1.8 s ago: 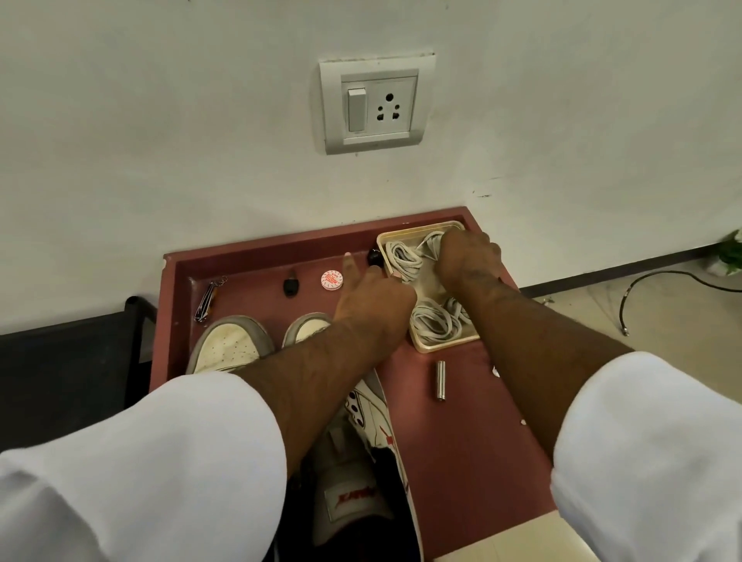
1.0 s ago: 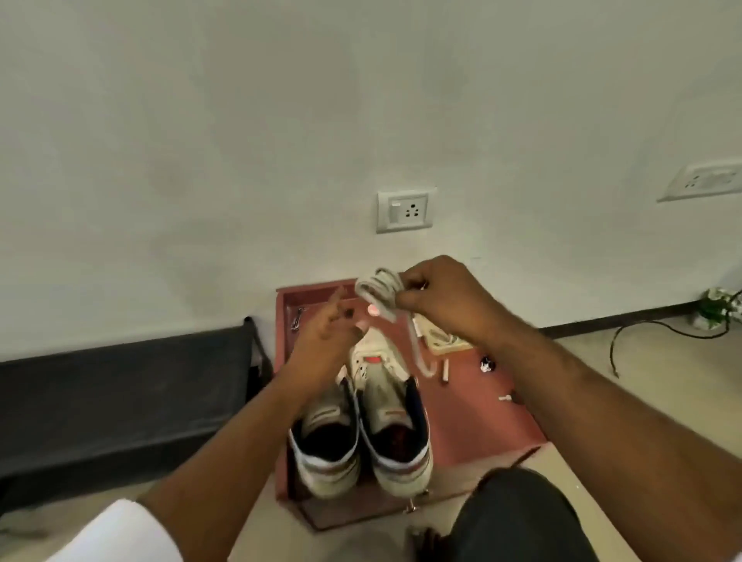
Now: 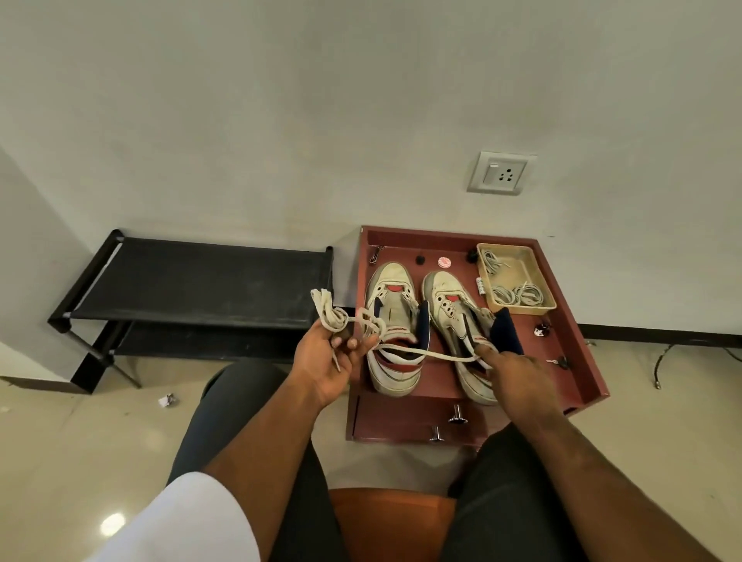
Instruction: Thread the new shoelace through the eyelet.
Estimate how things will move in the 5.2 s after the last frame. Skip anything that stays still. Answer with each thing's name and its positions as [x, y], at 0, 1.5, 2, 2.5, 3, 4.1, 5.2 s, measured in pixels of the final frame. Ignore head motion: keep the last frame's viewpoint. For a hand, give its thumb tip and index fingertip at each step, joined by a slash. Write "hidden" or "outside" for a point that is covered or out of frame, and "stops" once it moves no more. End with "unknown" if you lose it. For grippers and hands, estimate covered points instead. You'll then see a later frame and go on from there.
white shoelace: [354, 323] [403, 301] [412, 267] [399, 259] [403, 245] [427, 250] [423, 254]
left hand: [340, 318]/[353, 316] [384, 312]/[396, 324] [402, 276]/[395, 246] [350, 249]/[323, 236] [354, 234]/[362, 242] [380, 251]/[379, 260] [362, 263]/[365, 273]
right hand: [498, 368]/[475, 341] [408, 299]/[407, 288] [397, 258]/[397, 267] [437, 254]/[438, 259] [439, 255]/[440, 256] [466, 242]/[469, 230] [466, 255]/[458, 255]

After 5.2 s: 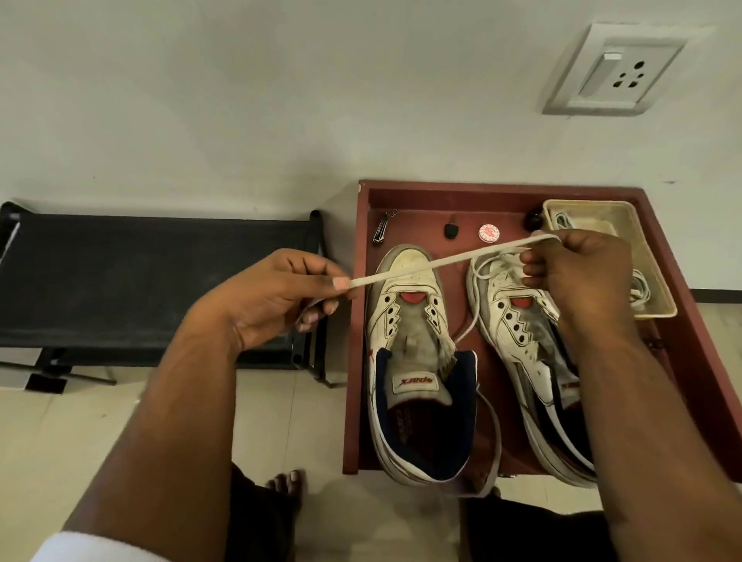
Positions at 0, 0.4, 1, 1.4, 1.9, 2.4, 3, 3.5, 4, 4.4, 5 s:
white shoelace: [464, 256] [396, 261] [379, 250] [388, 267] [415, 268] [414, 270] [432, 271] [430, 271] [427, 270] [441, 282] [459, 279]
left hand: [349, 288]/[357, 299] [363, 243]/[365, 232] [387, 259]/[383, 242] [396, 279]/[393, 275] [374, 294]/[374, 290] [374, 290]/[374, 286] [392, 290]/[392, 283] [377, 326]/[381, 327] [388, 312]/[369, 323] [385, 308]/[363, 326] [391, 316]/[374, 327]
right hand: [541, 245]/[527, 247] [407, 284]/[402, 278] [394, 291]/[386, 285] [392, 301]/[393, 289] [400, 313]/[395, 294] [397, 310]/[393, 290] [402, 309]/[392, 292] [388, 306]/[386, 295] [404, 308]/[400, 312] [429, 414]/[420, 425] [478, 503]/[460, 496]

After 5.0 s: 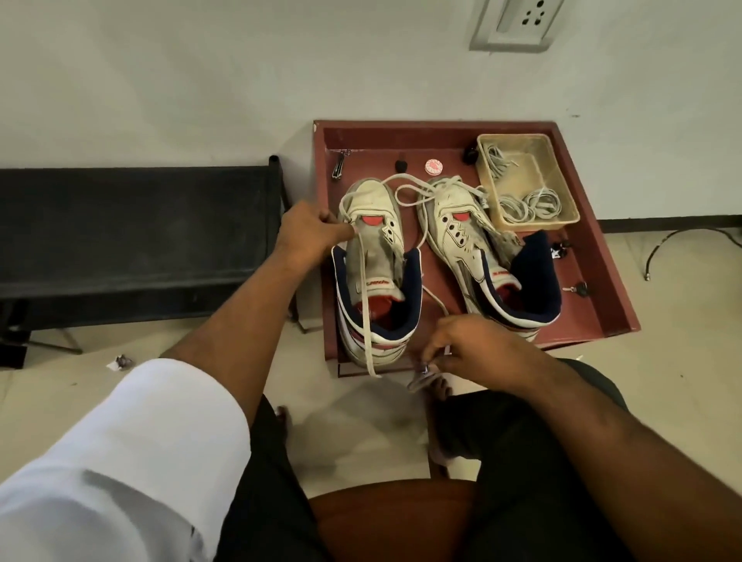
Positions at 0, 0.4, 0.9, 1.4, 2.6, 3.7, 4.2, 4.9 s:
white shoelace: [408, 191] [408, 193] [426, 184] [402, 177] [392, 192] [386, 195] [394, 195] [397, 244]
left hand: [355, 232]/[341, 241] [358, 225]/[341, 236] [432, 200]/[420, 233] [383, 148]/[383, 174] [376, 227]/[384, 225] [379, 230]/[389, 220] [379, 224]/[375, 239] [384, 416]/[377, 411]
right hand: [434, 364]/[421, 363] [441, 354]/[408, 351] [461, 192]/[467, 181] [381, 233]/[385, 218] [405, 216]/[402, 202] [397, 219]/[393, 222] [402, 244]/[402, 224] [418, 249]/[409, 230]

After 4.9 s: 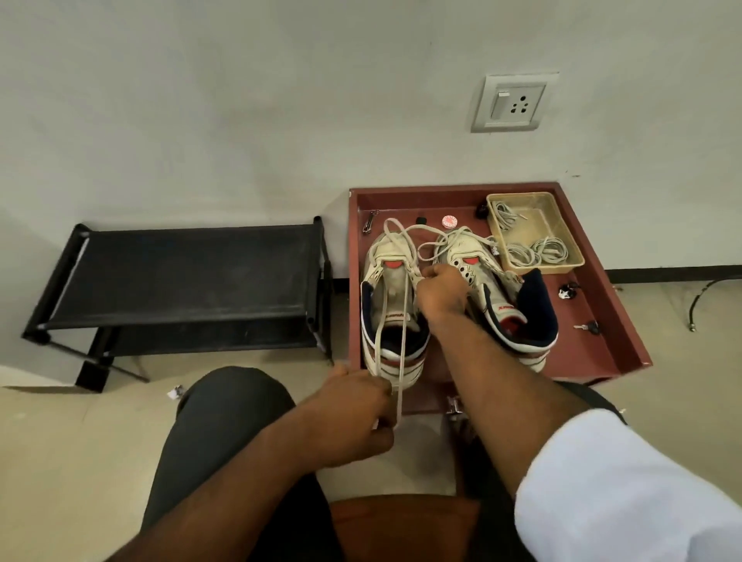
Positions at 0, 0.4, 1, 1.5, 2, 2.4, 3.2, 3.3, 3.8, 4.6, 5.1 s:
white shoelace: [406, 278] [407, 287] [404, 288] [410, 286] [407, 205] [403, 198] [404, 209] [405, 207] [391, 197] [395, 197] [407, 153]
left hand: [393, 420]/[389, 420] [384, 410]/[386, 406] [379, 379]/[380, 359] [391, 340]/[394, 332] [406, 161]/[403, 159] [403, 152]/[409, 138] [408, 167]/[415, 158] [408, 165]/[415, 156] [402, 145]/[399, 138] [417, 272]/[394, 270] [400, 277]/[393, 276]
right hand: [429, 287]/[423, 272] [418, 391]/[389, 367] [404, 344]/[399, 331] [414, 332]/[409, 322] [408, 161]/[407, 150] [402, 145]/[397, 140] [404, 149]/[400, 134] [406, 146]/[402, 132] [387, 190]/[379, 200] [397, 177]/[386, 180] [418, 75]/[409, 74]

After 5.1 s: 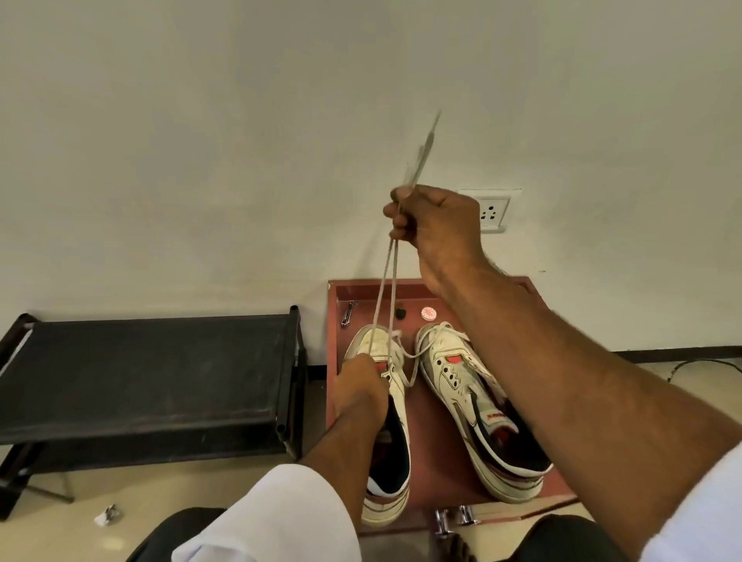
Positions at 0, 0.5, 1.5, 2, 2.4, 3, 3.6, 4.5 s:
white shoelace: [390, 267] [391, 275] [383, 325] [382, 299] [388, 295] [367, 308] [369, 319] [377, 277]
left hand: [381, 378]/[374, 375] [391, 328]/[383, 350] [383, 397]/[401, 380] [386, 394]/[399, 388] [374, 338]/[365, 330] [369, 302]/[377, 323] [394, 392]/[404, 390] [389, 359]/[392, 377]
right hand: [399, 199]/[391, 198] [401, 214]/[392, 216] [375, 338]/[369, 347] [380, 253]/[373, 254] [383, 248]/[377, 250] [379, 340]/[366, 334] [377, 329]/[369, 341] [391, 226]/[383, 237]

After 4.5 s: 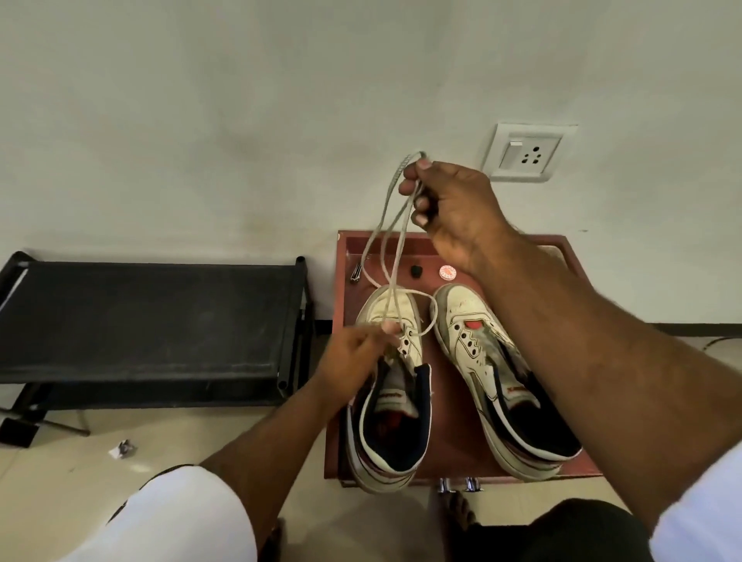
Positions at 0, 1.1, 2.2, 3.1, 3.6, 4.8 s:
white shoelace: [394, 226] [381, 271] [399, 265] [420, 281] [434, 290] [348, 275]
left hand: [403, 322]/[405, 342] [372, 323]/[375, 344] [394, 326]/[389, 295] [407, 344]/[370, 303] [402, 338]/[371, 311] [374, 316]/[347, 295]
right hand: [415, 163]/[404, 176] [381, 287]/[372, 299] [409, 243]/[397, 252] [454, 257]/[439, 262] [485, 260]/[471, 263] [353, 249]/[344, 258]

